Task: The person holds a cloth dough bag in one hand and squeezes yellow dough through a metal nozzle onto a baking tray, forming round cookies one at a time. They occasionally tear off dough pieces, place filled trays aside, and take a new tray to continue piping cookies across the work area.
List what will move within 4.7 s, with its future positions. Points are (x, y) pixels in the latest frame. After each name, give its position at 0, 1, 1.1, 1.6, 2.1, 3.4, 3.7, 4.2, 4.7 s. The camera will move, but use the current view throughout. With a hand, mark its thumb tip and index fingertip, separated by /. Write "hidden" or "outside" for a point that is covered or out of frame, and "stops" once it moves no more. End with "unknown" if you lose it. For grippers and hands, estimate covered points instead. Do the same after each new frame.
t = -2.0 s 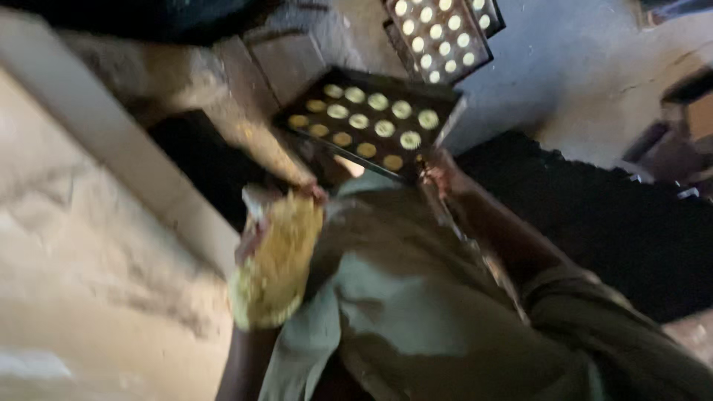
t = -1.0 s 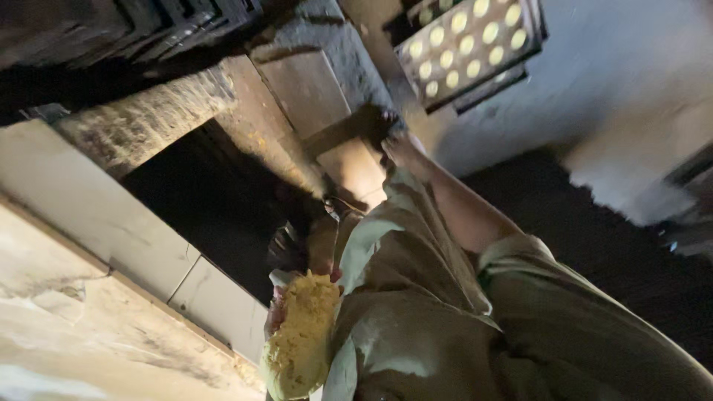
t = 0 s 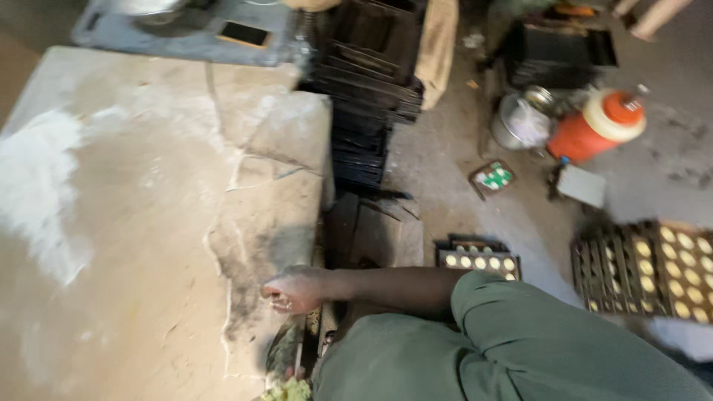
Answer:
dark baking tray with rusty brown base: hidden outside outside hidden hidden (238, 270) stops
lump of yellow dough: (287, 391) outside outside outside outside (257, 324) (266, 325) (255, 298) (281, 309)
metal piping nozzle: hidden hidden hidden hidden hidden (229, 304) (229, 320) (207, 318) (244, 325)
left hand: (268, 343)/(298, 325) outside outside outside outside (235, 305)/(236, 290) (233, 317)/(234, 303) (210, 320)/(212, 302) (247, 319)/(241, 308)
right hand: (275, 306)/(272, 296) outside outside unknown

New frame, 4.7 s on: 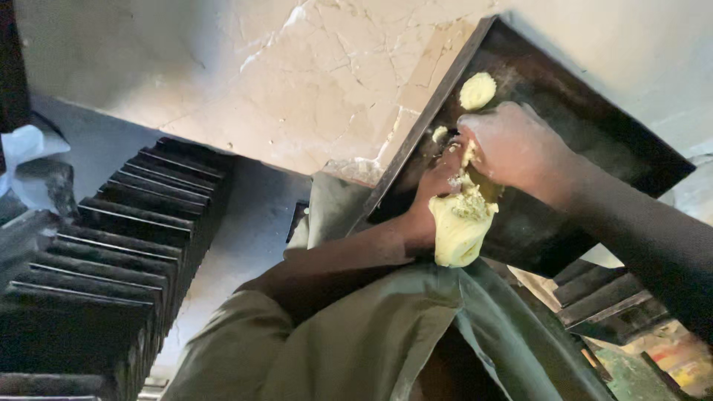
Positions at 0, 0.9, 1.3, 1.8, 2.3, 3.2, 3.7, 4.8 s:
lump of yellow dough: (461, 221) (437, 251) (435, 268) (475, 239) (479, 219) (469, 223) (507, 208) (471, 256)
metal piping nozzle: (455, 143) (439, 178) (433, 193) (497, 173) (518, 154) (505, 166) (505, 131) (475, 191)
left hand: (464, 161)/(480, 149) (431, 183)/(445, 189) (427, 201)/(445, 201) (497, 188)/(525, 197) (498, 161)/(535, 176) (501, 179)/(524, 185) (514, 173)/(529, 143) (475, 215)/(488, 199)
right hand: (477, 154)/(480, 141) (441, 185)/(441, 175) (455, 240)/(455, 218) (534, 240)/(546, 208) (524, 230)/(535, 195) (522, 207)/(526, 183) (538, 148)/(550, 144) (494, 217)/(491, 197)

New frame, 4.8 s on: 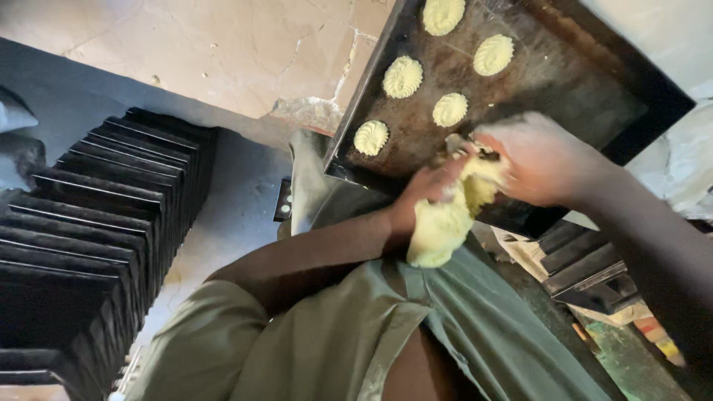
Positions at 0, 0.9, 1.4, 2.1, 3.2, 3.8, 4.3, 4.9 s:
lump of yellow dough: (449, 214) (435, 236) (615, 209) (512, 182) (510, 195) (481, 219) (473, 229) (533, 197)
metal piping nozzle: (456, 145) (437, 162) (471, 145) (520, 121) hidden (468, 160) (475, 170) (542, 142)
left hand: (455, 170)/(471, 154) (430, 167)/(452, 161) (637, 126)/(692, 157) (535, 130)/(542, 141) (506, 141)/(521, 143) (478, 168)/(492, 177) (474, 179)/(497, 175) (546, 158)/(549, 176)
right hand: (473, 167)/(470, 145) (450, 199)/(450, 173) (671, 261)/(673, 196) (553, 166)/(550, 131) (514, 138)/(521, 134) (494, 190)/(498, 173) (508, 224)/(501, 191) (563, 178)/(567, 148)

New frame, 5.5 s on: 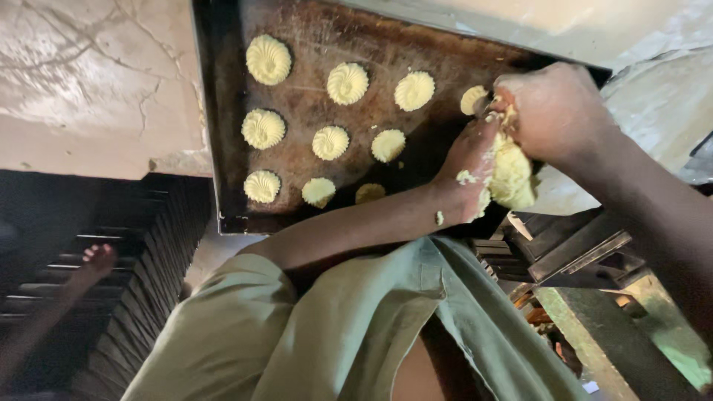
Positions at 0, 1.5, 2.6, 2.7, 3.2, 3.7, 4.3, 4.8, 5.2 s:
lump of yellow dough: (510, 173) (462, 227) (523, 192) (539, 176) (526, 205) (505, 213) (489, 218) (480, 228) (493, 242)
metal piping nozzle: hidden hidden (516, 131) (523, 114) (514, 145) (488, 159) (461, 173) (463, 168) (466, 163)
left hand: (492, 113)/(507, 118) (435, 190)/(449, 178) (531, 148)/(539, 147) (532, 126)/(548, 133) (516, 152)/(529, 156) (493, 172)/(509, 173) (474, 182)/(490, 184) (466, 188)/(489, 187) (475, 173)/(486, 158)
right hand: (498, 119)/(511, 111) (439, 192)/(447, 183) (551, 172)/(553, 155) (561, 153)/(563, 143) (536, 176)/(550, 157) (507, 177)/(508, 163) (494, 201)/(492, 188) (501, 262)/(497, 226) (489, 281)/(518, 239)

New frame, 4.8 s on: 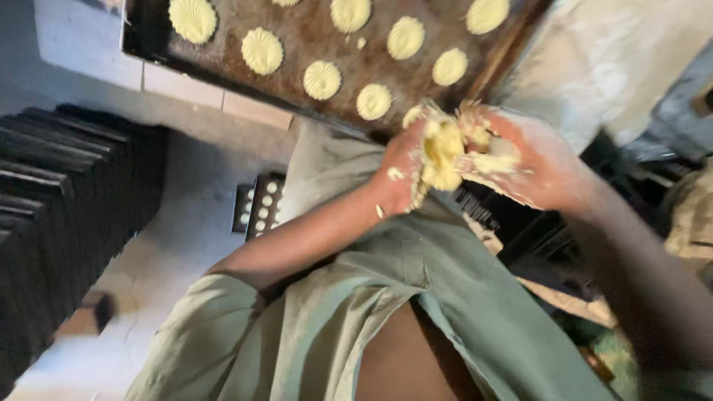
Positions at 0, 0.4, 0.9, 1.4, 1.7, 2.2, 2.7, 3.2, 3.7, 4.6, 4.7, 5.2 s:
lump of yellow dough: (442, 154) (455, 163) (398, 113) (318, 55) (343, 38) (285, 24) outside outside (224, 7) (315, 74) (334, 65) (435, 82)
metal piping nozzle: (429, 104) (432, 80) (409, 45) outside outside outside outside outside (327, 14) (366, 22) (377, 5) (455, 20)
left hand: (430, 118)/(455, 127) (440, 85)/(452, 83) (410, 43)/(439, 55) outside/(385, 31) outside/(382, 12) outside outside outside (311, 53)/outside (359, 22)/(388, 77) (369, 2)/(396, 48) (429, 20)/(445, 42)
right hand: (463, 167)/(460, 128) (449, 187)/(483, 116) (389, 122)/(432, 20) (354, 25)/outside outside (408, 25)/outside (367, 66)/(430, 11) (337, 8)/outside (339, 43)/outside (345, 58)/outside (370, 37)/outside (469, 54)/(478, 21)

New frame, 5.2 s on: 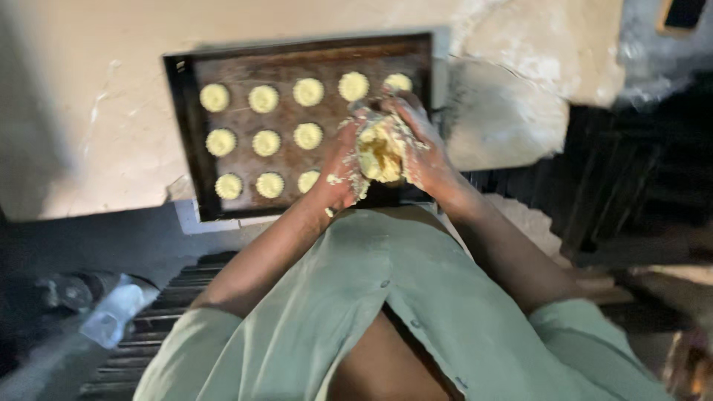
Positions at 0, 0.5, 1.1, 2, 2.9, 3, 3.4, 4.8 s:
dark baking tray with rusty brown base: (306, 128) (306, 128) (332, 128) (375, 180) (359, 315) (378, 300) stops
lump of yellow dough: (381, 151) (367, 190) (316, 185) (314, 246) (362, 293) (363, 295) (349, 278) (344, 215)
metal piping nozzle: (377, 108) (362, 151) (310, 148) (333, 220) (383, 279) (383, 281) (372, 261) hidden
left hand: (357, 119)/(381, 121) (354, 151)/(367, 151) (304, 150)/(321, 152) (323, 238)/(343, 226) (373, 292)/(380, 275) (374, 294)/(379, 277) (363, 273)/(370, 262) (324, 168)/(341, 174)
right hand: (386, 128)/(383, 106) (401, 129)/(420, 100) (406, 151)/(438, 130) (363, 294)/(369, 292) (357, 338)/(354, 339) (353, 337)/(350, 340) (385, 287)/(393, 285) (344, 229)/(359, 170)

